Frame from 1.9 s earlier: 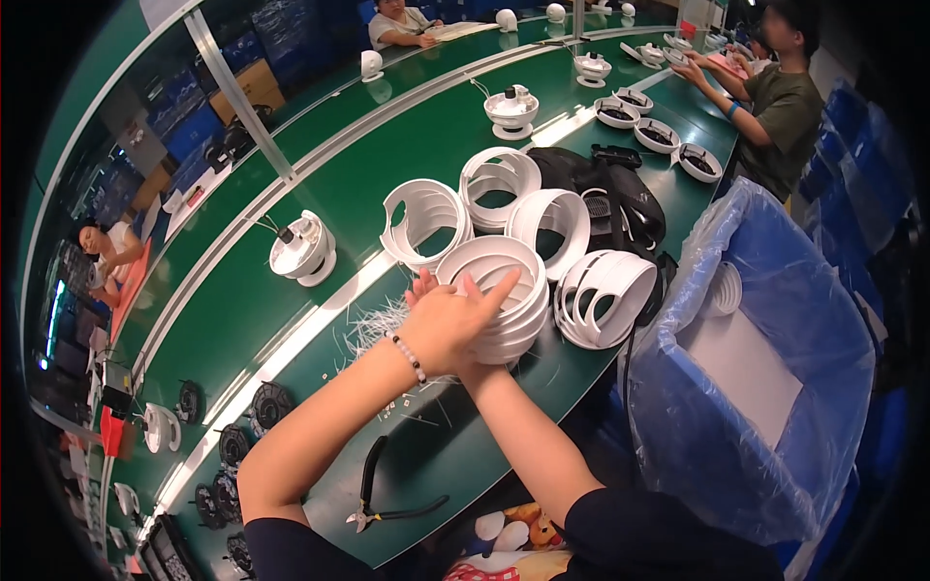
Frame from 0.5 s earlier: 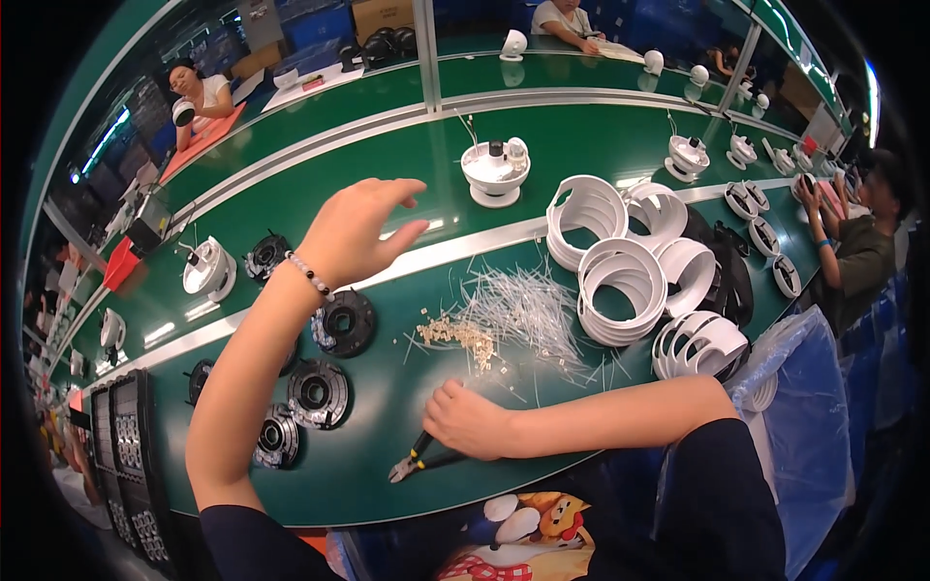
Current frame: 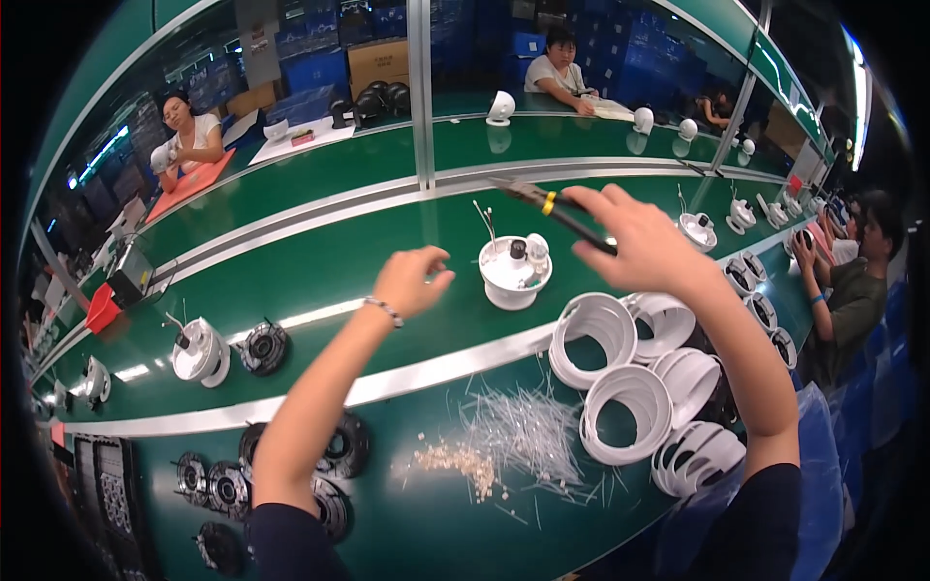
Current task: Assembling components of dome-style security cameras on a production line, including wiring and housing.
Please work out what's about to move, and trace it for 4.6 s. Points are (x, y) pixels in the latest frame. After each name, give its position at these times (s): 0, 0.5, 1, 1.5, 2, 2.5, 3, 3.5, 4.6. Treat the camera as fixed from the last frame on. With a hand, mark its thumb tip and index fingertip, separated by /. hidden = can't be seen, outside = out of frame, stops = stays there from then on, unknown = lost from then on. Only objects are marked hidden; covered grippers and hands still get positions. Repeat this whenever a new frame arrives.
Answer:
black and yellow cutting pliers: (549, 205) (552, 219) (555, 228) (592, 191) (454, 206) (362, 225) (299, 246) (287, 288) (326, 279)
black disc with circuit board: (263, 347) (263, 347) (263, 347) (263, 347) (309, 330) (341, 341) (169, 471) (175, 509) (176, 511)
left hand: (449, 276)/(444, 260) (503, 245)/(490, 244) (529, 230)/(520, 239) (549, 375)/(540, 374) (358, 334)/(356, 321) (378, 342)/(379, 341) (175, 501)/(175, 500) (180, 527)/(180, 527) (318, 311)/(310, 324)
right hand: (590, 249)/(576, 198) (596, 214)/(574, 197) (594, 220)/(570, 203) (634, 198)/(618, 172) (522, 181)/(484, 157) (438, 189)/(385, 163) (349, 217)/(320, 209) (321, 262)/(299, 254) (368, 260)/(355, 250)

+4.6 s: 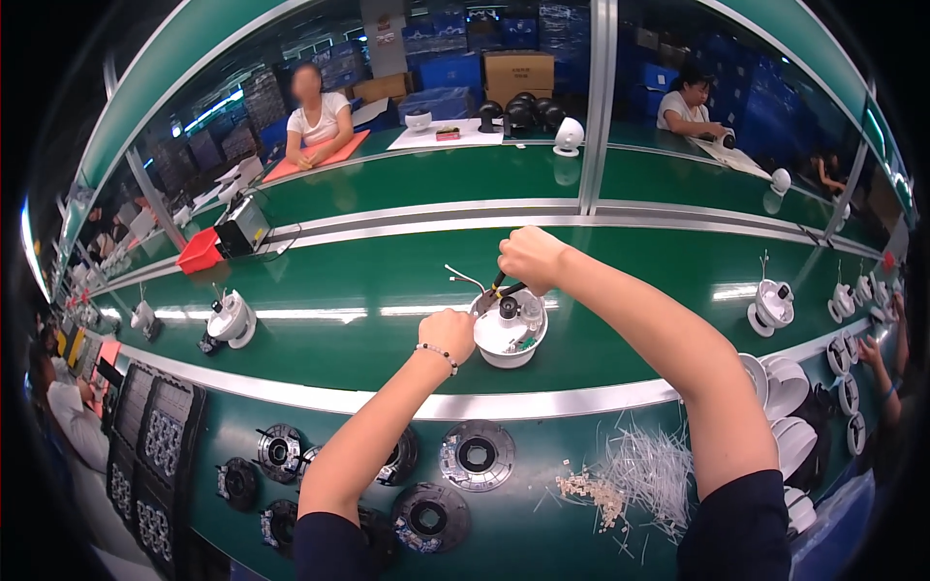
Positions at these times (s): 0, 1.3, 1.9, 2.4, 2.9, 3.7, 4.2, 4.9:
black and yellow cutting pliers: (496, 292) hidden hidden hidden outside outside (545, 578) (583, 552)
stack of white housing shells: hidden hidden (801, 537) (780, 563) hidden (718, 561) (730, 551) (730, 551)
left hand: (474, 321)/(460, 332) (538, 555)/(543, 556) (621, 525)/(616, 528) (544, 568)/(536, 571) outside outside outside/(580, 572) (602, 568)/(602, 516)

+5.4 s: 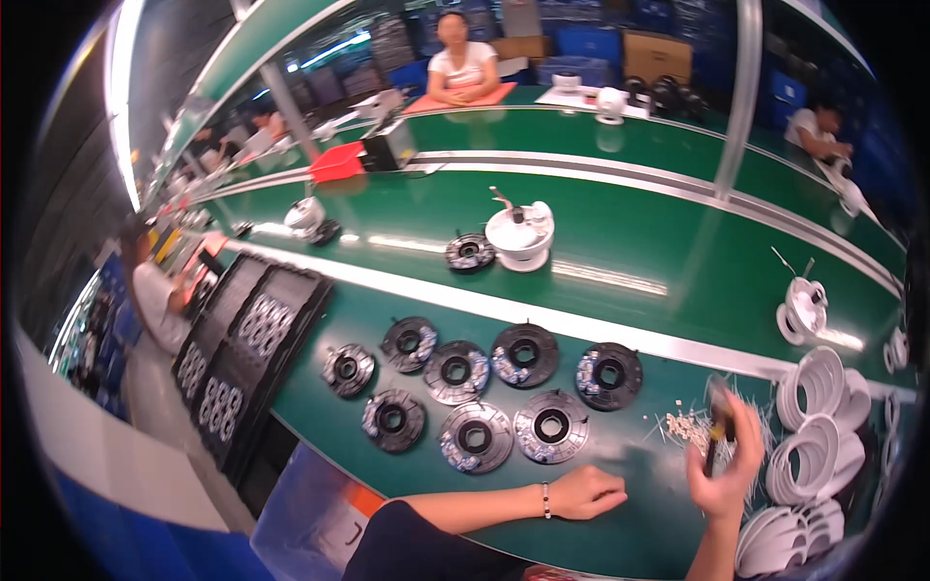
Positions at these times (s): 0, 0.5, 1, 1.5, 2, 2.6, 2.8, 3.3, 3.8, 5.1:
black and yellow cutting pliers: (719, 421) (551, 190) (555, 211) (571, 215) (628, 168) (637, 556) (638, 545) (628, 537) (627, 538) (640, 521)
black disc with circuit board: (469, 253) (469, 253) (469, 253) (469, 253) (469, 253) (469, 253) (469, 253) (597, 279) (629, 297) outside
left hand: (620, 500)/(614, 500) (611, 488)/(603, 498) (614, 490)/(605, 498) (613, 489)/(605, 498) (611, 486)/(604, 495) (551, 245)/(543, 240) (503, 244)/(480, 236) (544, 247)/(532, 250) (550, 251)/(547, 242) (508, 565)/(501, 536)
right hand: (695, 452)/(725, 396) (589, 195)/(569, 173) (596, 201)/(568, 188) (605, 206)/(586, 196) (664, 206)/(655, 171) (636, 566)/(658, 542) (626, 563)/(649, 539) (622, 558)/(649, 531) (618, 559)/(648, 532) (748, 547)/(764, 546)

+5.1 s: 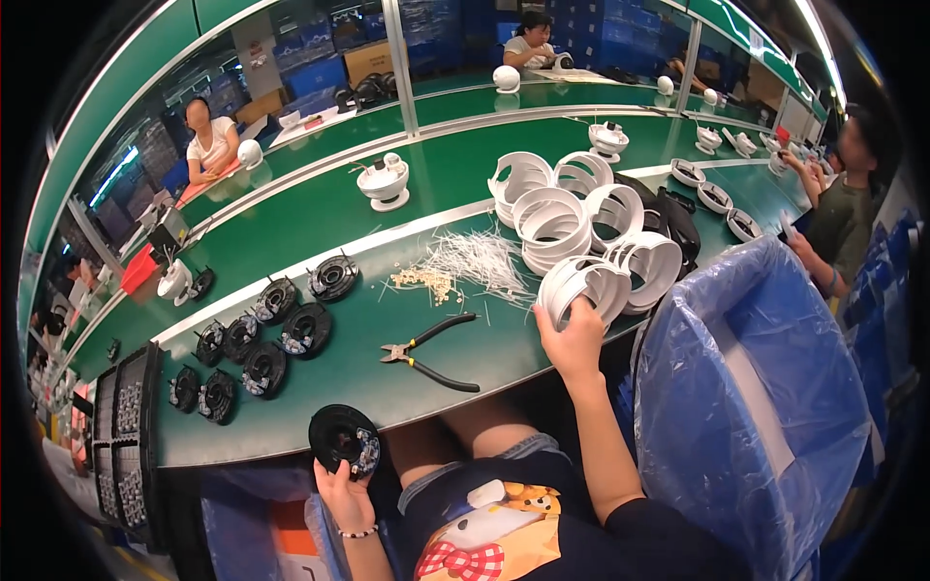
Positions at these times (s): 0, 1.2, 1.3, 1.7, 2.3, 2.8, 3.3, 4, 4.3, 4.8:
black disc with circuit board: (344, 442) (337, 278) (341, 268) (352, 257) (380, 297) (381, 303) (384, 319) (382, 319) (374, 314) (381, 217)
single white housing shell: hidden (450, 345) (451, 345) (438, 357) (402, 295) (400, 321) (396, 339) (391, 336) (380, 328) (384, 217)
left hand: (345, 459)/(324, 437) (326, 301)/(331, 289) (331, 291)/(335, 281) (345, 285)/(345, 271) (397, 332)/(386, 300) (345, 300)/(389, 293) (339, 302)/(391, 294) (341, 301)/(383, 293) (332, 305)/(374, 296) (355, 223)/(382, 225)
right hand: (540, 308)/(563, 298) (409, 378)/(426, 372) (406, 381)/(422, 369) (433, 386)/(417, 301) (381, 298)/(413, 243) (381, 339)/(400, 251) (386, 357)/(389, 264) (376, 352)/(389, 265) (370, 349)/(385, 268) (381, 336)/(394, 270)

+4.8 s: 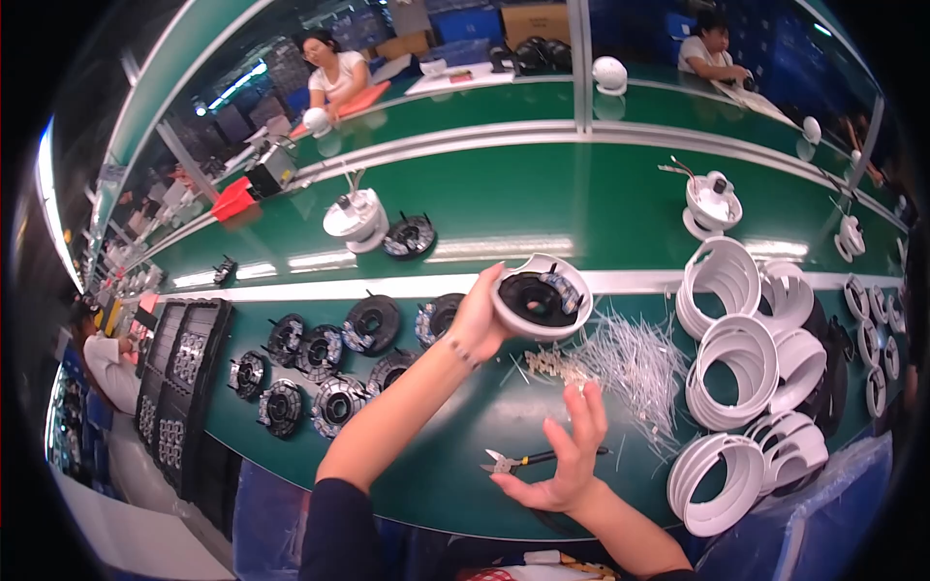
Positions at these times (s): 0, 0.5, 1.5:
black disc with circuit board: (539, 298) (560, 220) (668, 251)
single white housing shell: (542, 298) (561, 220) (669, 249)
black disc with circuit board: (410, 237) (410, 237) (463, 226)
left hand: (496, 265)/(531, 273) (509, 200)/(510, 211) (435, 213)/(427, 202)
right hand: (492, 474)/(540, 420) (486, 464)/(490, 443) (631, 513)/(647, 506)

